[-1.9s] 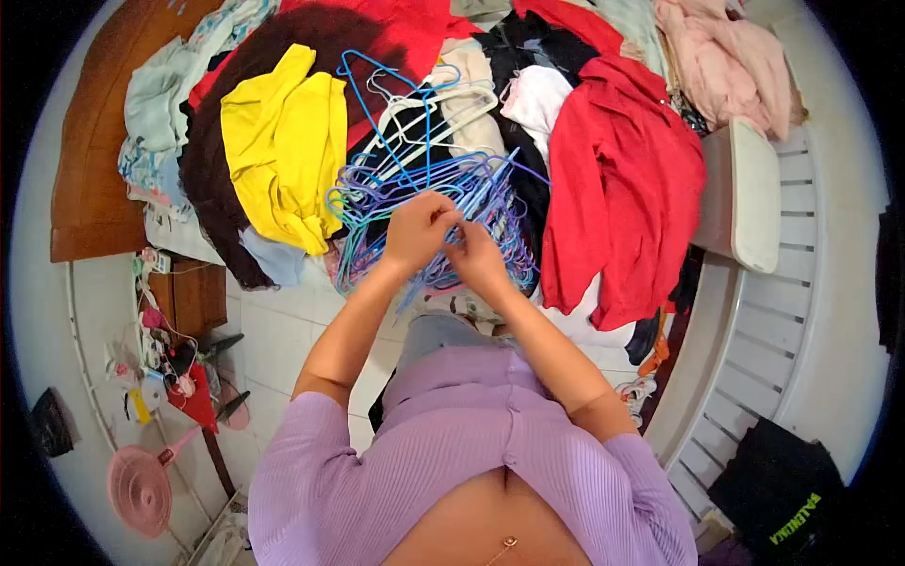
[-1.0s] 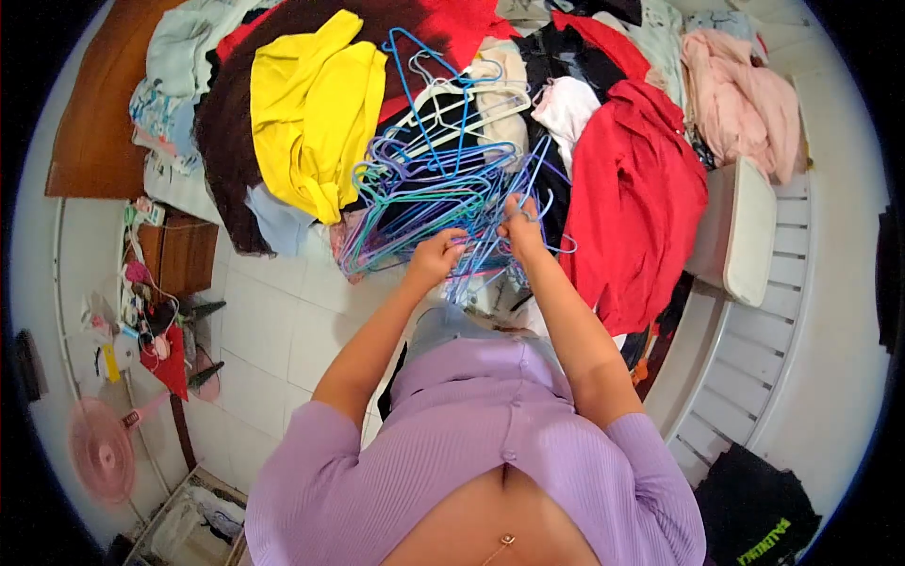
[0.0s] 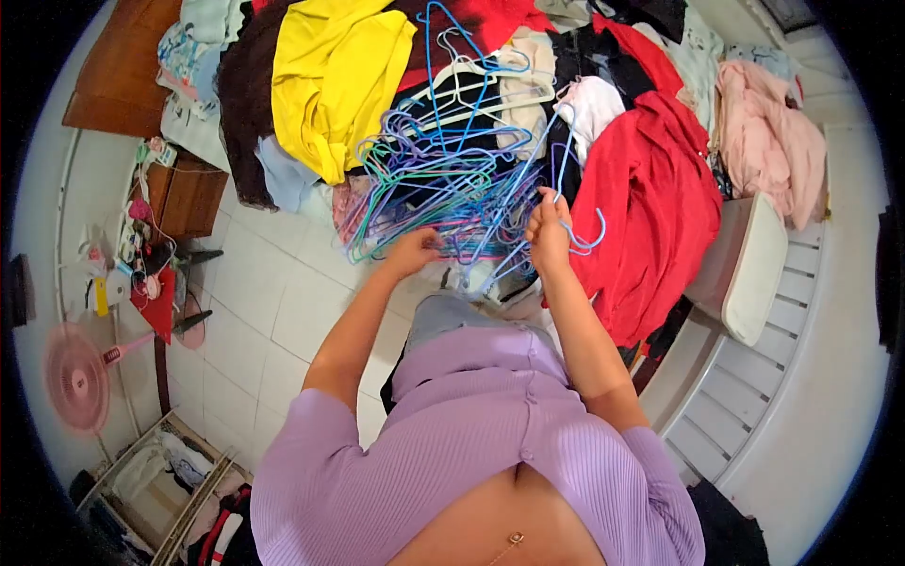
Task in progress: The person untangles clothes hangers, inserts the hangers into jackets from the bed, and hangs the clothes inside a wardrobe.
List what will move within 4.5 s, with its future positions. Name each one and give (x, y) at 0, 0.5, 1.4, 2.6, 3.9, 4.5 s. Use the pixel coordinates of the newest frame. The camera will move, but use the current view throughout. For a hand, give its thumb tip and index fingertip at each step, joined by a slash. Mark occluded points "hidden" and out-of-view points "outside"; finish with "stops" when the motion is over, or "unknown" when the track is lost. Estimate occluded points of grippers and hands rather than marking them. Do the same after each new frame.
left hand: (433, 254)/(439, 241) (450, 253)/(457, 251) (437, 237)/(447, 230) (425, 244)/(446, 239) (460, 250)/(461, 242) (462, 265)/(453, 243)

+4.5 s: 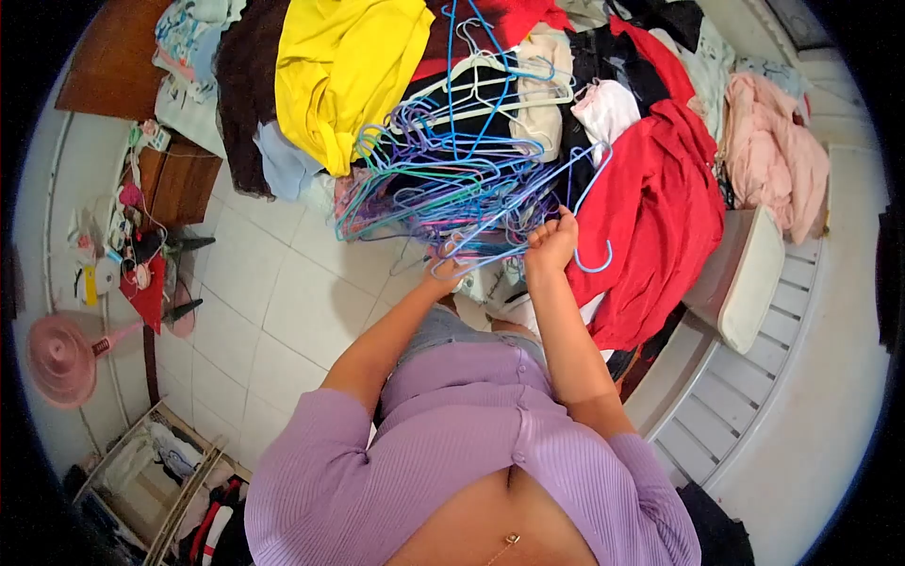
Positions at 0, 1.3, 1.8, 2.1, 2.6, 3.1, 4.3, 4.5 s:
light blue plastic hanger: (540, 216) (555, 215) (544, 215) (580, 244) (653, 226) (693, 329) (722, 268) (699, 276)
red jacket: (649, 219) (649, 219) (649, 219) (649, 219) (649, 219) (649, 219) (616, 266) (614, 271)
left hand: (470, 267)/(461, 243) (459, 247)/(445, 221) (481, 225)/(477, 203) (469, 204)/(474, 191) (474, 227)/(470, 226) (631, 314)/(640, 310) (623, 209)/(600, 184) (641, 193)/(622, 183)
right hand: (570, 213)/(560, 205) (580, 217)/(570, 211) (565, 204)/(561, 201) (610, 237)/(599, 229) (667, 256)/(651, 246) (696, 342)/(689, 336) (719, 286)/(716, 283) (706, 293)/(703, 289)

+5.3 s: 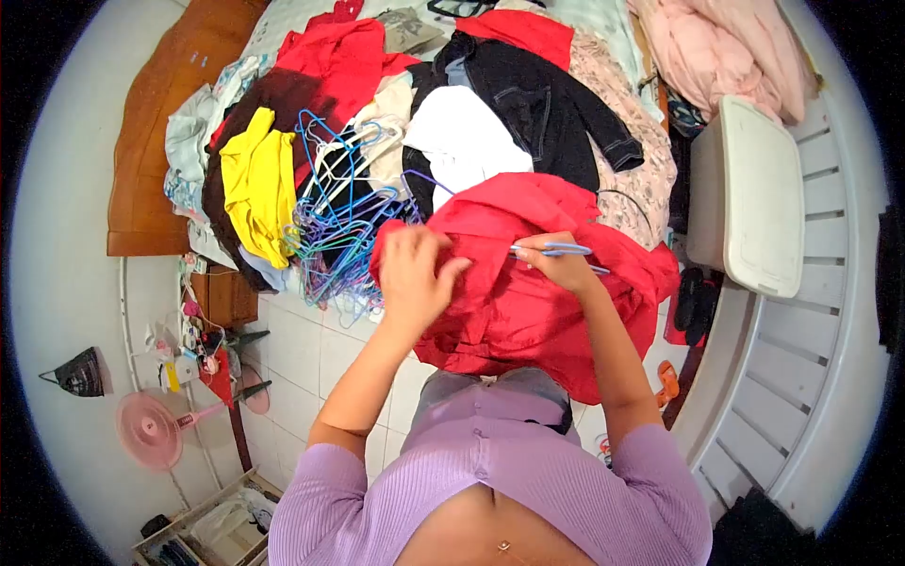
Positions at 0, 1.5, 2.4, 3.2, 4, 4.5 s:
light blue plastic hanger: (540, 250) (494, 215) (318, 478) (228, 501) (139, 470) (161, 463)
red jacket: (523, 283) (534, 289) (449, 362) (236, 437) (203, 531) (204, 490)
left hand: (464, 260)/(443, 241) (433, 243)/(440, 244) (330, 457)/(313, 445) (191, 451)/(193, 434) (238, 538)/(219, 537) (237, 510)/(239, 516)
right hand: (519, 253)/(517, 249) (630, 210)/(626, 215) (340, 501)/(340, 456) (216, 541)/(212, 519) (135, 521)/(152, 520) (145, 488)/(161, 493)

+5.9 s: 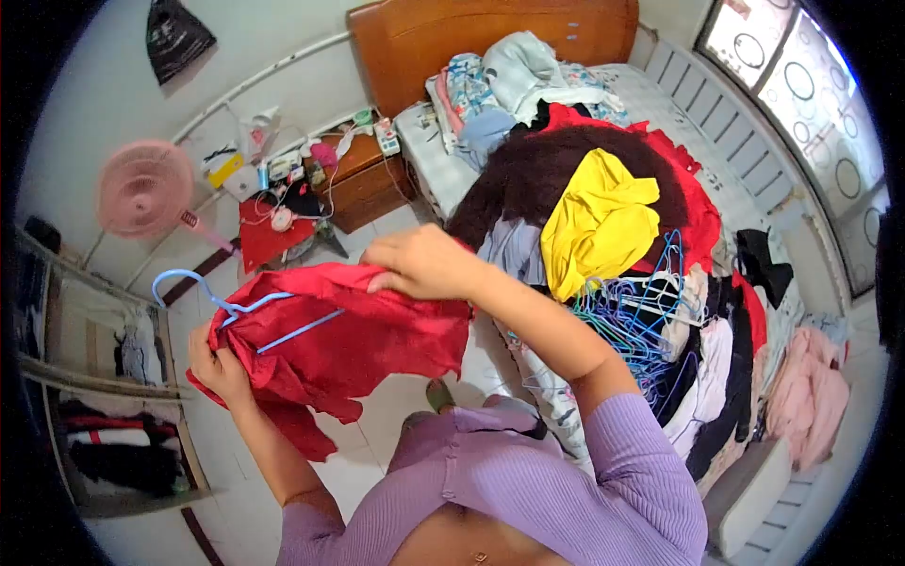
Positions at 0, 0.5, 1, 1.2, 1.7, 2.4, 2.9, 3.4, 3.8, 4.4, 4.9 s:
light blue plastic hanger: (262, 320) (474, 81) (635, 130) (637, 148) (630, 158) stops
red jacket: (332, 347) (433, 168) (572, 165) (576, 179) (578, 176) (551, 170) (545, 198) (544, 174) (542, 160) (538, 150) (524, 151)
left hand: (216, 332)/(214, 318) (368, 177)/(350, 162) (563, 217)/(558, 194) (564, 237)/(558, 214) (547, 225)/(546, 220) (490, 153)/(491, 155) (473, 151)/(472, 160) (456, 164)/(459, 172) (461, 165)/(463, 178) (465, 157)/(470, 173) (443, 168)/(448, 180)
right hand: (373, 290)/(380, 264) (545, 136)/(544, 135) (653, 165)/(654, 172) (656, 186)/(656, 193) (576, 228)/(575, 226) (499, 196)/(498, 200) (472, 220)/(462, 235) (464, 213)/(454, 210) (455, 186)/(448, 188) (471, 203)/(472, 202) (450, 185)/(448, 183)

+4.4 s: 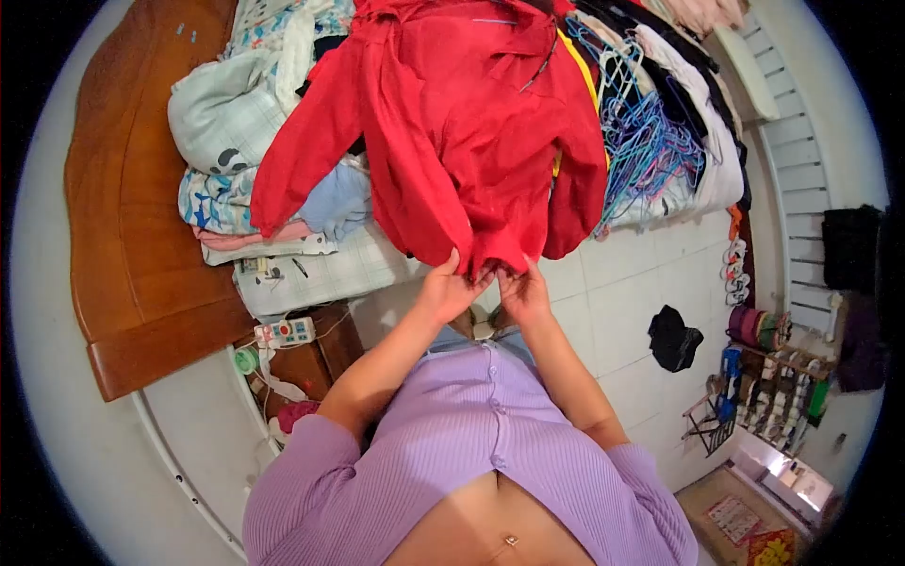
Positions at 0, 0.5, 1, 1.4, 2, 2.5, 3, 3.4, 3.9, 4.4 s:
red jacket: (467, 127) (469, 150) (474, 159) (461, 149) (460, 153) (457, 155) (455, 156) (456, 157) (449, 151) (439, 149)
left hand: (454, 246)/(476, 243) (471, 287)/(475, 279) (468, 292)/(468, 292) (454, 277)/(456, 275) (455, 283)/(454, 279) (453, 287)/(452, 282) (456, 290)/(451, 282) (457, 296)/(452, 285) (438, 291)/(440, 293) (423, 289)/(427, 297)
right hand: (525, 255)/(517, 252) (480, 277)/(460, 276) (494, 288)/(486, 285) (479, 277)/(474, 274) (475, 287)/(470, 288) (475, 287)/(470, 288) (474, 286)/(470, 287) (474, 286)/(471, 287) (465, 287)/(471, 283) (436, 306)/(440, 294)

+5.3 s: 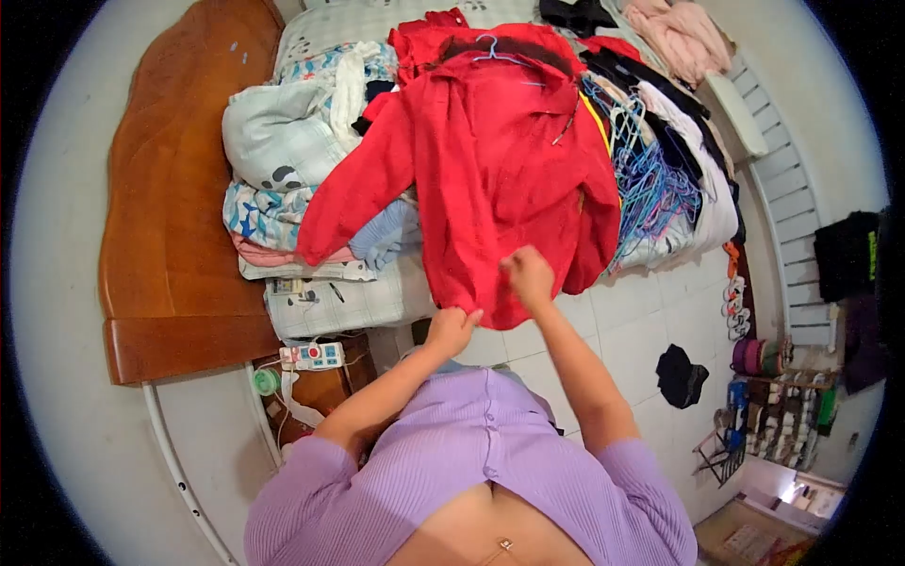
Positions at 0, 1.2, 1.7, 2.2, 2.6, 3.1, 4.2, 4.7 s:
light blue plastic hanger: (498, 65) (501, 108) (556, 92) (567, 58) (606, 4) outside (483, 59) (483, 59)
red jacket: (495, 184) (488, 164) (534, 101) (506, 110) (487, 100) (465, 94) (464, 167) (480, 159)
left hand: (480, 311)/(463, 327) (439, 125)/(429, 111) (427, 115)/(426, 104) (306, 121)/(304, 114) (390, 187)/(339, 168) (290, 230)/(288, 224) (386, 249)/(372, 241) (499, 256)/(492, 247)
right hand: (506, 259)/(514, 260) (521, 105)/(517, 95) (571, 72)/(572, 69) (619, 31)/(618, 27) outside outside (546, 309)/(551, 315) (552, 284)/(550, 279)

